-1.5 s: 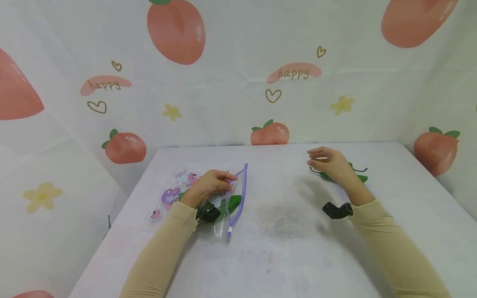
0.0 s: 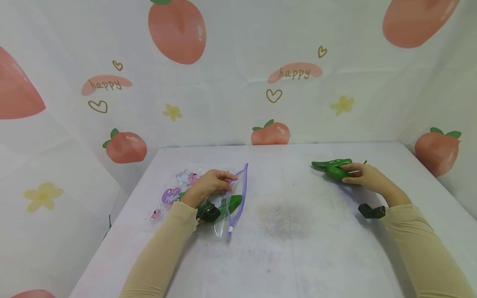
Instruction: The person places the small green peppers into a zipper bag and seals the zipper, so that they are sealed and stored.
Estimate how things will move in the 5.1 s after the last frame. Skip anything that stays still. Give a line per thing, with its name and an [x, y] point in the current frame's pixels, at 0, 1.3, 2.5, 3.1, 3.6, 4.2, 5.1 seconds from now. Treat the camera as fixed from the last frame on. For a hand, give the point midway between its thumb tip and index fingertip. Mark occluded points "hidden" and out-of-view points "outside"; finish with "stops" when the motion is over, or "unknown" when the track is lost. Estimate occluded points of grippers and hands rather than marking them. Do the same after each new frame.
small green pepper: [343, 175] [337, 176] [312, 180] [294, 188] [279, 196] [264, 209] [248, 213]
right hand: [341, 175] [337, 178] [312, 183] [293, 190] [278, 199] [262, 212] [246, 216]

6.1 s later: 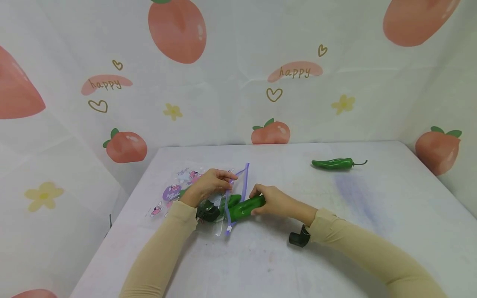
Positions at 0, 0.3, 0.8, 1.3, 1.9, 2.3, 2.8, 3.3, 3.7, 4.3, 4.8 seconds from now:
small green pepper: [245, 209] [245, 206] [242, 206] [237, 206] [228, 211] [226, 213] stops
right hand: [248, 208] [247, 205] [246, 203] [243, 202] [236, 204] [235, 206] [233, 207] [233, 206] [239, 198] [271, 169] [304, 153]

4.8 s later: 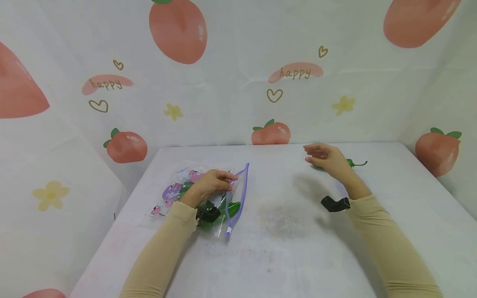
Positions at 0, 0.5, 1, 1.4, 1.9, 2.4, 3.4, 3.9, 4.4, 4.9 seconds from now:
small green pepper: [334, 165] [334, 165] [334, 165] [334, 165] [334, 166] [332, 162] [319, 163] [302, 173] [282, 189] [263, 202]
right hand: [304, 154] [329, 149] [336, 153] [335, 160] [334, 165] [332, 163] [318, 164] [302, 175] [282, 190] [264, 206]

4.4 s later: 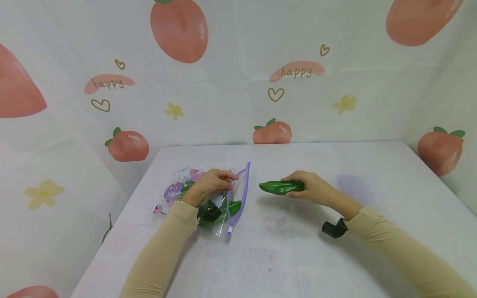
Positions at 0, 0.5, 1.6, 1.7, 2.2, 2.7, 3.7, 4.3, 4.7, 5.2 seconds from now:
small green pepper: [282, 188] [264, 202] [250, 209] [249, 210] [242, 211] [235, 210] [229, 209] stops
right hand: [283, 190] [264, 205] [254, 211] [253, 210] [249, 210] [244, 203] [237, 202] [236, 201] [236, 200] [240, 192]

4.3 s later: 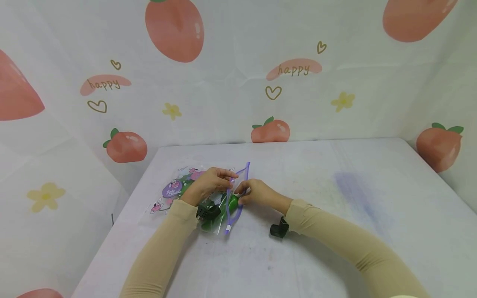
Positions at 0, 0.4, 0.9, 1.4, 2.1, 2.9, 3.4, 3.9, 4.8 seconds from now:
left hand: [232, 182] [232, 182] [232, 183] [231, 182] [231, 182] [226, 177] [225, 215] [224, 243] [233, 227]
right hand: [235, 200] [235, 200] [239, 192] [241, 202] [229, 228] [230, 218] [235, 215] [238, 212] [238, 211]

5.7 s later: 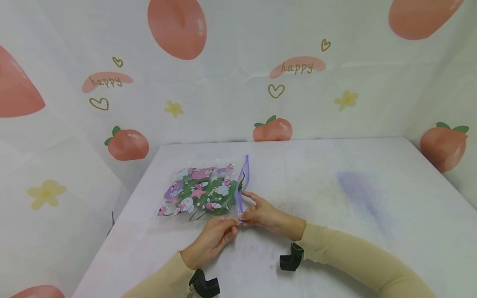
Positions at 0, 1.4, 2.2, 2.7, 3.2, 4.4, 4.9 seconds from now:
clear cartoon-printed zipper bag: [202, 192] [207, 193] [214, 194] [215, 194] [220, 194] [264, 189] [265, 190]
left hand: [236, 224] [241, 229] [247, 238] [252, 236] [246, 219] [205, 174] [209, 180]
right hand: [239, 206] [247, 171] [259, 157] [262, 164] [263, 176] [307, 171] [311, 172]

